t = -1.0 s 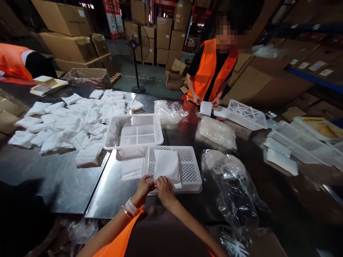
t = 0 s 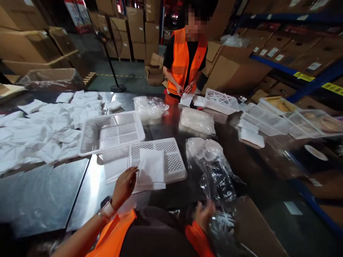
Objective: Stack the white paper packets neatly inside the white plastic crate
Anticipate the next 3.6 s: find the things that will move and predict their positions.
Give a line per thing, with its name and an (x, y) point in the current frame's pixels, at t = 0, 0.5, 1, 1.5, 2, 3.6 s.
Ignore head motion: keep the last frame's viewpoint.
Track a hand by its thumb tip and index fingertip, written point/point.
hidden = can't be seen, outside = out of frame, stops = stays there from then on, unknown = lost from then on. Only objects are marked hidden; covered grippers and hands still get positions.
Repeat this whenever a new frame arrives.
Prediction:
white paper packet: (151, 168) (153, 168) (153, 168) (153, 160) (153, 163) (111, 147)
left hand: (136, 175)/(141, 169) (142, 170)/(149, 167) (141, 177)/(151, 172) (144, 165)/(146, 169) (139, 163)/(142, 169) (115, 157)/(125, 155)
right hand: (197, 196)/(198, 193) (158, 171)/(151, 169) (164, 171)/(158, 168) (168, 159)/(168, 166) (166, 158)/(166, 164) (157, 167)/(147, 169)

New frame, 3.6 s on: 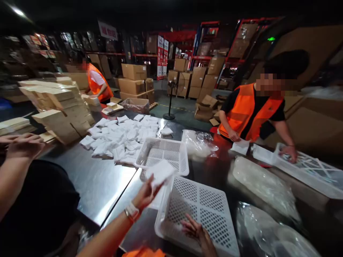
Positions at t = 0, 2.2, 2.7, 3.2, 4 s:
white paper packet: hidden (188, 204) (179, 204) stops
clear plastic bag of round lids: hidden (274, 256) outside outside outside
left hand: (161, 184)/(168, 187) (186, 227)/(190, 218) (173, 216)/(183, 216) (169, 212)/(179, 212) (170, 216)/(174, 220)
right hand: (200, 225)/(183, 218) (240, 234)/(244, 232) outside/(224, 254) outside/(228, 254) (194, 235)/(190, 222)

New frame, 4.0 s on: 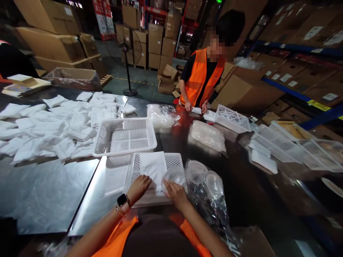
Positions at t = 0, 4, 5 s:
white paper packet: (153, 170) (160, 183) (160, 185)
left hand: (146, 184)/(150, 185) (142, 194)/(146, 185) (149, 189)/(160, 189)
right hand: (167, 188)/(163, 181) (232, 221)/(232, 216) (173, 189)/(163, 186)

